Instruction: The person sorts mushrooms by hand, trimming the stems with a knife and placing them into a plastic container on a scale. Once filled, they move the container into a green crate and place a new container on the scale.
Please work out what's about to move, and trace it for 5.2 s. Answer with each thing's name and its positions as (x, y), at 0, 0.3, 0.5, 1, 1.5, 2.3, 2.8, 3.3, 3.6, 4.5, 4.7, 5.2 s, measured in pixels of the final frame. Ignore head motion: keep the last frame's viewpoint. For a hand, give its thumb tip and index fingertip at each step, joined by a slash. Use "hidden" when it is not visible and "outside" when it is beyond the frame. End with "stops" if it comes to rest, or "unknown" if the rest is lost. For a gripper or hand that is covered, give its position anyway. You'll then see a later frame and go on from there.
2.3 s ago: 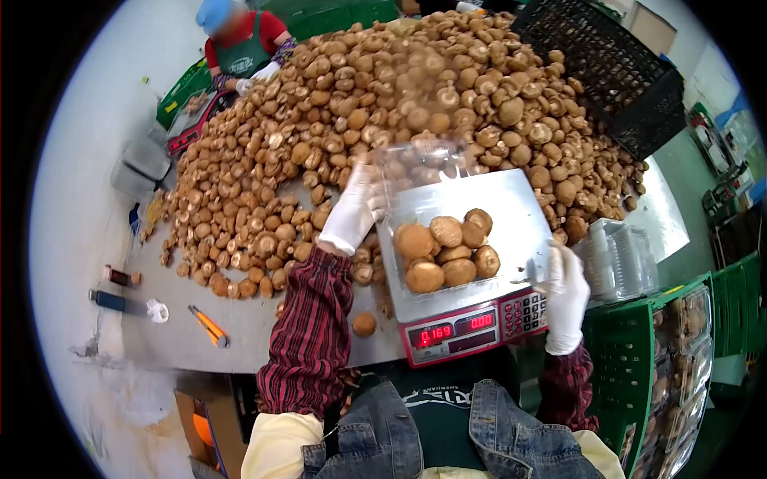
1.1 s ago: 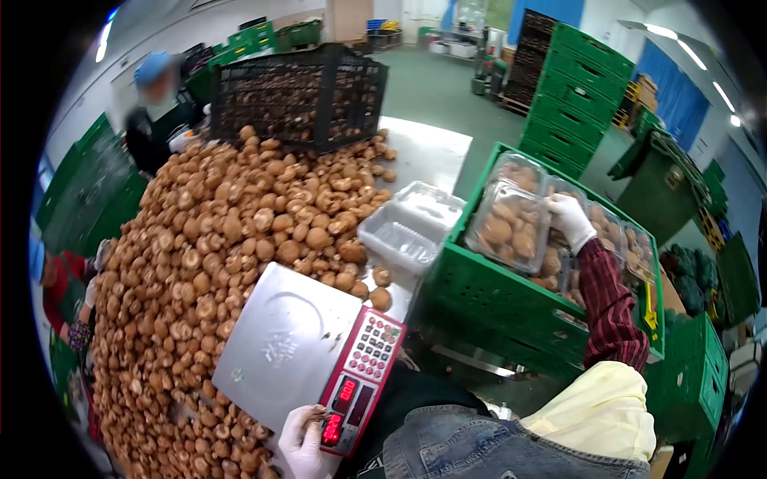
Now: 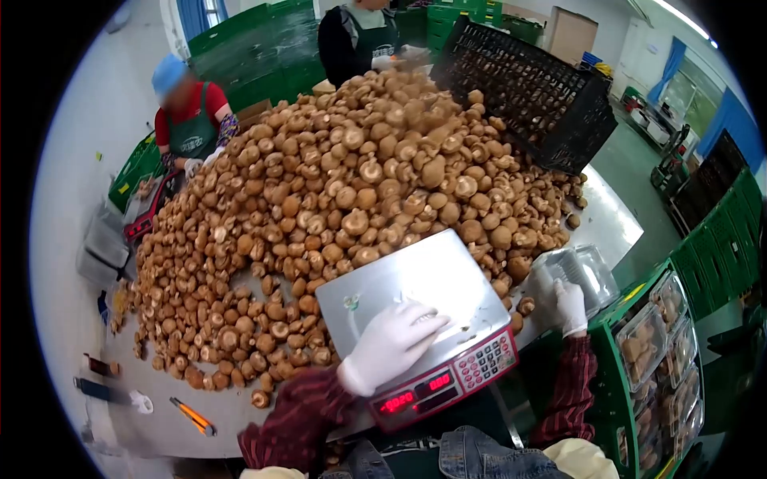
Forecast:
left hand: (430, 337)/(444, 321) (482, 236)/(498, 212) (455, 220)/(461, 197) (352, 238)/(361, 215) (352, 225)/(355, 210) (316, 259)/(314, 245) (375, 247)/(378, 233) (345, 278)/(347, 267) (310, 291)/(308, 282) (354, 349)/(346, 319) (351, 347)/(338, 316) (366, 236)/(364, 219)
right hand: (555, 280)/(553, 289) (555, 284)/(555, 295) (556, 282)/(556, 295) (557, 284)/(559, 295) (558, 286)/(558, 295) (558, 285)/(558, 297) (560, 283)/(559, 294) (559, 283)/(561, 294) (559, 281)/(563, 291) (494, 299)/(494, 307) (497, 304)/(502, 315) (555, 288)/(559, 299)

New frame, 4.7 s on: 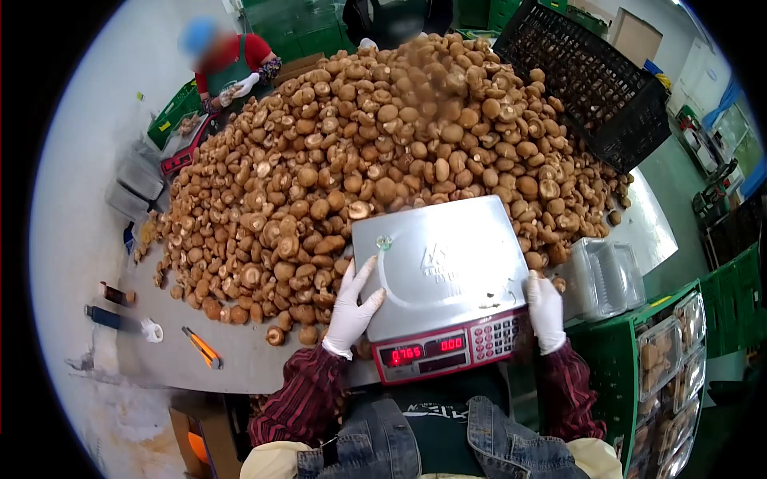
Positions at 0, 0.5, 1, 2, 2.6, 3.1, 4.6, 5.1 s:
clear plastic clamshell container: (603, 278) (605, 274) (605, 276) (434, 264) (436, 253) stops
brown mushroom: hidden hidden (386, 149) (274, 327) (254, 365) hidden hidden hidden
brown mushroom: (350, 347) (350, 347) (350, 347) (350, 347) (350, 347) (312, 367) hidden (417, 291)
brown mushroom: hidden hidden hidden hidden hidden hidden (391, 313) (458, 265)
brown mushroom: hidden hidden hidden hidden hidden hidden (254, 276) (265, 258)
left hand: (382, 292)/(375, 259) (413, 188)/(413, 172) (373, 146)/(383, 145) (279, 325)/(271, 314) (256, 379)/(250, 372) (258, 384)/(245, 368) (358, 314)/(364, 301) (256, 255)/(264, 238)
right hand: (533, 276)/(535, 290) (589, 276)/(590, 289) (606, 277)/(604, 284) (459, 330)/(463, 320) (321, 372)/(336, 367) (303, 380)/(307, 363) (352, 333)/(356, 273) (454, 278)/(471, 245)

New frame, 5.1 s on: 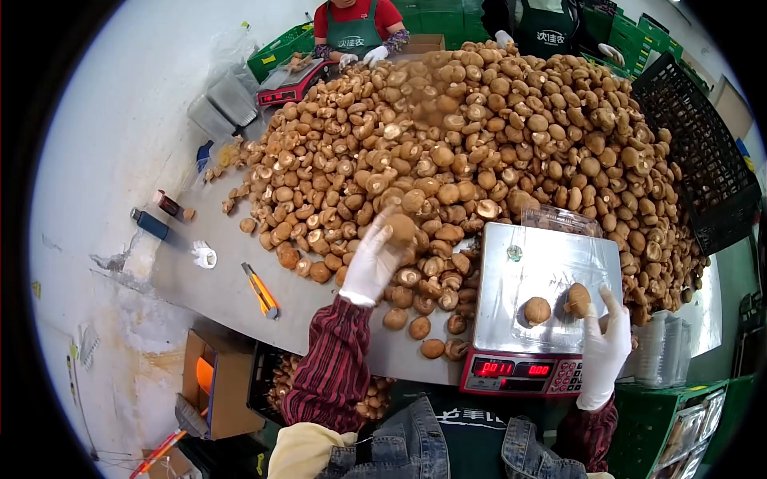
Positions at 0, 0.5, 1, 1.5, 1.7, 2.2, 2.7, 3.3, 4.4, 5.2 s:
orange utility knife: (261, 290) (261, 290) (261, 290) (261, 290) (261, 290) (264, 294) (338, 334) (341, 346) (339, 335) (339, 335)
brown mushroom: (579, 299) (564, 291) (548, 283) stops
brown mushroom: (399, 230) (561, 291) (576, 296) stops
brown mushroom: hidden hidden (413, 282) (558, 310) (569, 328) stops
brown mushroom: hidden hidden hidden hidden (412, 204) (261, 281) (348, 352) (293, 376) (298, 392) (361, 398)
left hand: (384, 223)/(395, 206) (416, 261)/(410, 233) (391, 281)/(407, 254) (429, 208)/(426, 184) (415, 209)/(411, 188) (269, 279)/(258, 271) (347, 357)/(341, 342) (293, 380)/(284, 366) (289, 395)/(297, 375) (352, 388)/(345, 373)
right hand: (582, 314)/(608, 289) (550, 304)/(583, 265) (491, 336)/(520, 289) (541, 323)/(589, 276) (578, 321)/(604, 295) (423, 372)/(429, 351) (358, 348)/(368, 346) (346, 345)/(347, 340) (301, 377)/(311, 382) (355, 405)/(367, 390)

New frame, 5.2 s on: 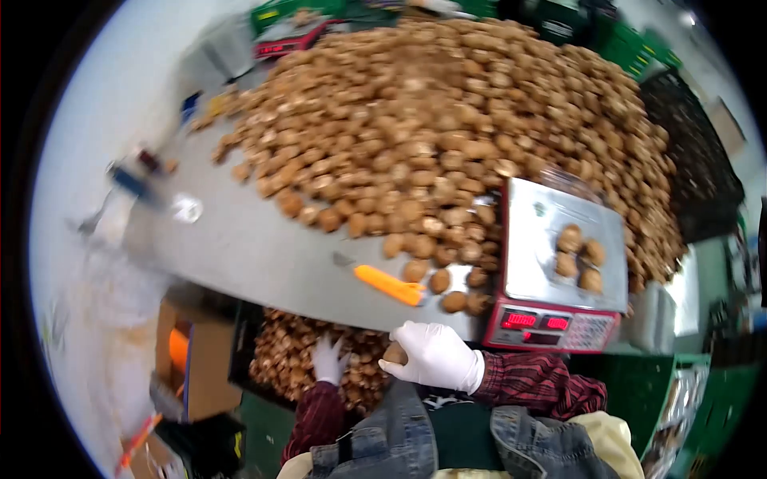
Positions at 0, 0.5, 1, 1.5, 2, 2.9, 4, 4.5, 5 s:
orange utility knife: (386, 283) (386, 283) (386, 283) (386, 283) (386, 283) (386, 283) (386, 283) (373, 274) (371, 280)
brown mushroom: (395, 354) (598, 252) (583, 257) (583, 257) (583, 257) hidden hidden hidden hidden
brown mushroom: (289, 204) (289, 204) (285, 201) (371, 285) (403, 279) (588, 278) stops
brown mushroom: hidden (308, 215) (308, 215) (308, 215) (308, 215) (302, 206) (592, 244) stops
left hand: (348, 354)/(341, 338) (250, 323)/(245, 315) (290, 210)/(281, 187) (382, 315)/(345, 260) (338, 284)/(333, 286) (295, 215)/(284, 194) (298, 176)/(279, 159) (306, 234)/(312, 213) (301, 149)/(298, 138)
right hand: (386, 364)/(401, 346) (595, 254)/(609, 240) (479, 306)/(483, 294) (375, 301)/(388, 290) (419, 276)/(413, 283) (617, 257)/(618, 248) (592, 259)/(599, 239) (393, 302)/(396, 276) (401, 299)/(397, 283)

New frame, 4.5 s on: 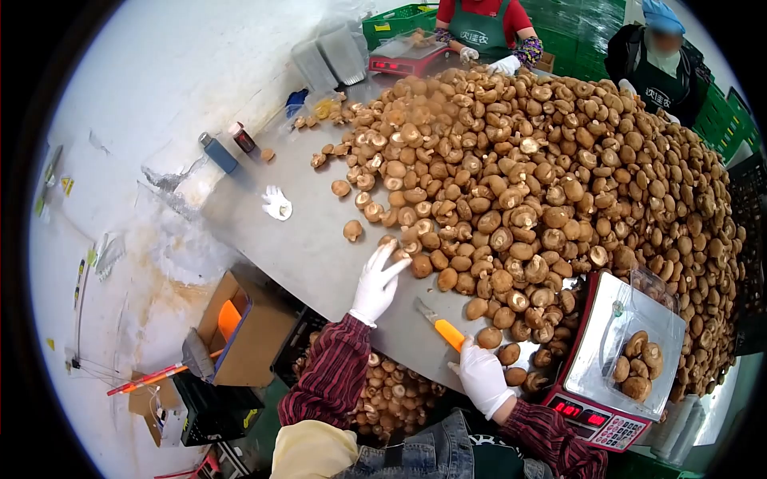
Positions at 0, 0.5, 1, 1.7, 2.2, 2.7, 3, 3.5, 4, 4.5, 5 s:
orange utility knife: (451, 334) (448, 338) (464, 347) (545, 391) stops
brown mushroom: hidden (399, 175) (408, 226) (516, 362) (645, 343) (629, 349) stops
brown mushroom: hidden hidden hidden hidden hidden hidden hidden (538, 259) (647, 361) stops
brown mushroom: hidden hidden hidden hidden hidden hidden hidden hidden hidden (519, 299) (510, 314)
left hand: (396, 274)/(407, 257) (407, 185)/(406, 173) (389, 221)/(414, 221) (516, 371)/(521, 342) (499, 372)/(508, 365) (518, 256)/(529, 242) (516, 255)/(518, 239) (540, 258)/(540, 250) (629, 382)/(641, 368) (520, 306)/(523, 288) (492, 336)/(496, 315)
right hand: (459, 360)/(470, 338) (468, 360)/(469, 345) (466, 358)/(479, 339) (547, 355)/(522, 371) (646, 349)/(656, 342) (602, 382)/(615, 372) (589, 383)/(604, 372) (599, 397)/(610, 388) (666, 400)/(663, 395) (657, 403)/(655, 400) (648, 403)/(646, 397)

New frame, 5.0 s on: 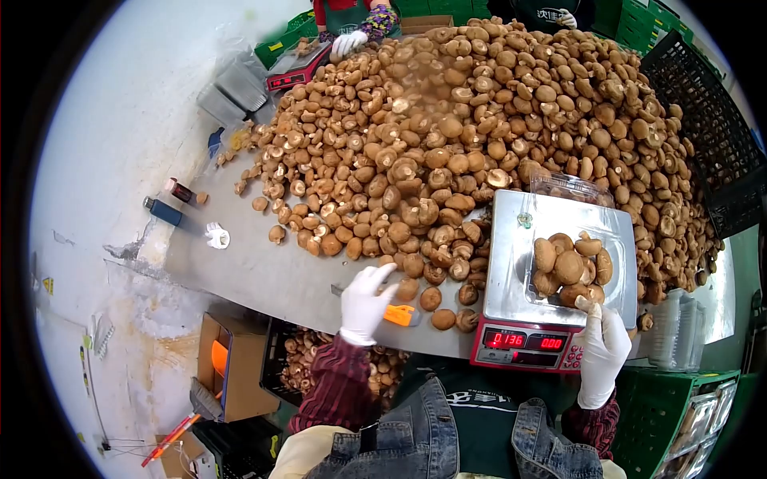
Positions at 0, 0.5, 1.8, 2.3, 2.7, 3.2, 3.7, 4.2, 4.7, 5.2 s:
brown mushroom: (411, 260) (404, 278) (566, 245) stops
brown mushroom: (406, 290) (386, 302) (603, 284) stops
brown mushroom: hidden hidden hidden hidden hidden hidden hidden (372, 178) (557, 237) (591, 257)
left hand: (395, 285)/(391, 264) (387, 280)/(397, 263) (423, 217)/(422, 200) (374, 231)/(375, 216) (345, 237)/(343, 219) (320, 269)/(316, 252) (366, 255)/(370, 245) (369, 185)/(371, 166) (557, 260)/(573, 215) (553, 191)/(551, 164)
right hand: (591, 310)/(586, 303) (581, 319)/(577, 311) (639, 325)/(629, 322) (626, 318)/(618, 317) (631, 322)/(619, 319) (619, 319)/(611, 317) (621, 324)/(613, 321) (637, 326)/(630, 323) (644, 322)/(640, 320) (636, 314)/(636, 306)

